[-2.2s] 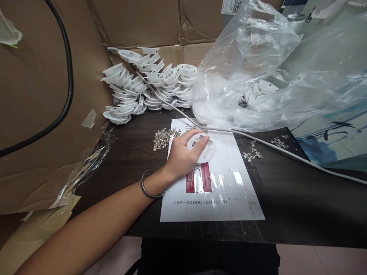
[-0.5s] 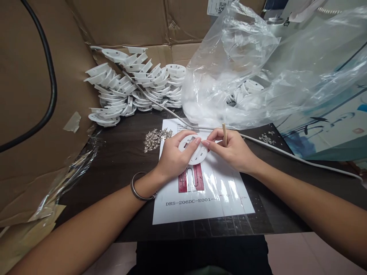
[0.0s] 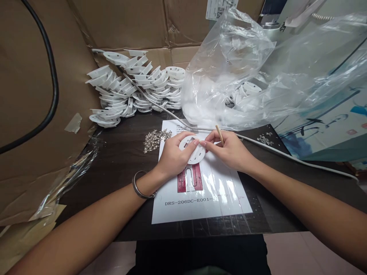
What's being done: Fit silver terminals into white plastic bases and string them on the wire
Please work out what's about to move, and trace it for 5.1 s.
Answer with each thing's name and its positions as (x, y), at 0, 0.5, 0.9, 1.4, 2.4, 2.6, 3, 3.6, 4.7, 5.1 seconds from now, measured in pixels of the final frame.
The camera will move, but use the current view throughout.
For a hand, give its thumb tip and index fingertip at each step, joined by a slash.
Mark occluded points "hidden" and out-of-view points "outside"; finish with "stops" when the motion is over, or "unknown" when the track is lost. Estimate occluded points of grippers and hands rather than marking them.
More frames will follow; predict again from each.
thin wooden stick: (221, 137) (224, 137) (225, 133) (228, 130) (230, 135) (229, 135) (229, 137) (229, 134) (230, 133) (226, 137)
left hand: (199, 140)/(199, 141) (197, 138)/(201, 142) (198, 138)/(197, 140) (202, 144)/(203, 146) (203, 147)/(206, 150) (203, 147)/(208, 149) (202, 147)/(209, 147) (204, 147)/(206, 152) (201, 147)/(206, 149) (201, 146)/(206, 148)
right hand: (198, 143)/(205, 147) (200, 142)/(206, 146) (217, 122)/(207, 133) (214, 129)/(223, 136) (201, 144)/(202, 144) (201, 143)/(202, 147) (200, 145)/(200, 151) (202, 141)/(203, 150) (203, 141)/(204, 148) (200, 145)/(200, 152)

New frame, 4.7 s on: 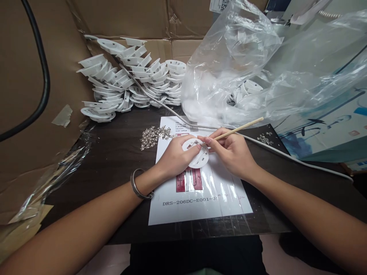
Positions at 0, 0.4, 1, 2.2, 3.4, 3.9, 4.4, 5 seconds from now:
thin wooden stick: (233, 131) (229, 135) (232, 131) (237, 133) (243, 135) (238, 137) (251, 137) (236, 149)
left hand: (202, 145)/(206, 147) (201, 144)/(206, 146) (201, 143)/(204, 144) (200, 142)/(205, 141) (199, 141)/(203, 140) (199, 141)/(203, 141) (196, 137)/(200, 140) (193, 137)/(198, 138)
right hand: (204, 139)/(204, 146) (201, 142)/(200, 150) (204, 140)/(204, 148) (205, 140)/(204, 145) (205, 142)/(202, 143) (205, 141)/(201, 144) (215, 132)/(209, 141) (204, 143)/(200, 145)

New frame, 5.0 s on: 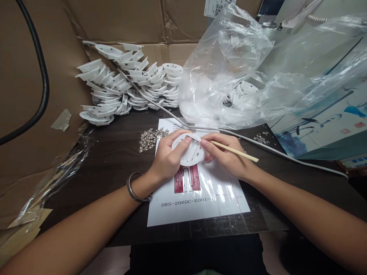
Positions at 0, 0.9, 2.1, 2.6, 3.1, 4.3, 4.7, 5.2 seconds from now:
white round plastic base: (188, 149) (188, 135) (190, 136) stops
thin wooden stick: (232, 150) (221, 154) (215, 159) (208, 161) (208, 156) (211, 137) (213, 138) (208, 137)
left hand: (190, 139)/(195, 139) (203, 147)/(191, 125) (204, 147)/(192, 124) (205, 150)/(195, 124) (204, 147)/(193, 124) stops
right hand: (201, 144)/(197, 146) (215, 142)/(204, 124) (202, 143)/(215, 141) (201, 145)/(209, 144) (210, 137)/(213, 139) (204, 144)/(212, 138) (204, 144)/(212, 139) (206, 137)/(214, 137)

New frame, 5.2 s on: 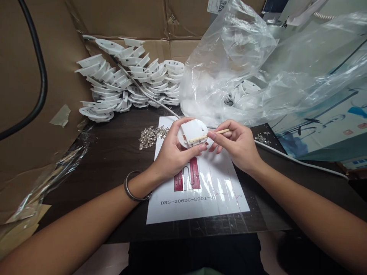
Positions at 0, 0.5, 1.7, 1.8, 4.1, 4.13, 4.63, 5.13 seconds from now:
white round plastic base: (193, 134) (192, 134) (194, 139) (194, 140) hidden hidden (112, 43) (112, 43)
thin wooden stick: (210, 135) (214, 135) (218, 147) (218, 148) (243, 131) (242, 132) (244, 135) (242, 136)
left hand: (207, 145)/(195, 121) (204, 141)/(195, 122) (199, 133)/(201, 127) (193, 128)/(203, 129) (105, 26)/(114, 48) (105, 26)/(114, 48) (164, 121)/(160, 127) (167, 101)/(166, 103)
right hand: (207, 135)/(216, 135) (205, 138)/(216, 136) (210, 147)/(204, 145) (209, 146)/(205, 147) (242, 137)/(236, 145) (242, 140)/(236, 145) (247, 149)/(243, 149) (246, 150)/(240, 151)

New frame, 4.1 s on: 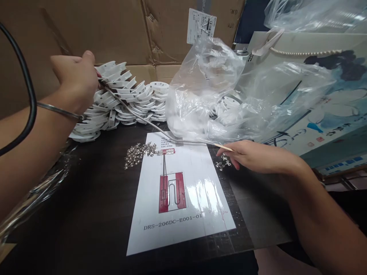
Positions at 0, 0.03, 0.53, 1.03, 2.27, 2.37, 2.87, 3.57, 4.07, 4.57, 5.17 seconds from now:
thin wooden stick: (225, 147) (224, 148) (227, 149) (226, 150) (227, 149) (227, 149) (224, 149) (224, 136) (218, 146) (213, 147) (211, 150)
white round plastic base: (228, 105) (228, 105) (228, 105) (228, 105) (231, 104) (231, 104) (238, 91) (172, 133) (184, 158) (187, 169) (189, 167)
left hand: (93, 61)/(101, 78) (93, 61)/(101, 78) (151, 140)/(148, 145) (153, 120)/(154, 122) (218, 111)/(230, 100) (223, 110)/(230, 100) (233, 92)/(231, 98) (169, 130)/(168, 134) (182, 149)/(185, 154) (192, 165)/(190, 156) (193, 164)/(187, 157)
right hand: (224, 154)/(220, 160) (225, 156)/(220, 160) (232, 163)/(228, 163) (231, 164)/(226, 166) unknown

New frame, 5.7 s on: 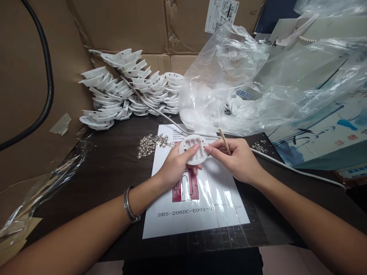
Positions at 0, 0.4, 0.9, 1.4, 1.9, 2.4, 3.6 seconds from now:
thin wooden stick: (225, 143) (232, 139) (230, 137) (228, 143) (226, 143) (232, 136) (199, 111)
white round plastic base: (194, 150) (189, 147) (197, 154) (199, 156) (197, 158) (199, 161) (199, 162)
left hand: (202, 145)/(203, 150) (198, 143)/(196, 145) (206, 150)/(204, 154) (207, 154)/(205, 158) (208, 155)/(203, 159) (210, 152)/(202, 164) (211, 155)/(207, 164)
right hand: (206, 149)/(205, 155) (209, 147)/(208, 146) (206, 144)/(210, 146) (207, 147)/(210, 149) (206, 151)/(209, 153) (209, 150)/(211, 143) (186, 127)/(187, 128)

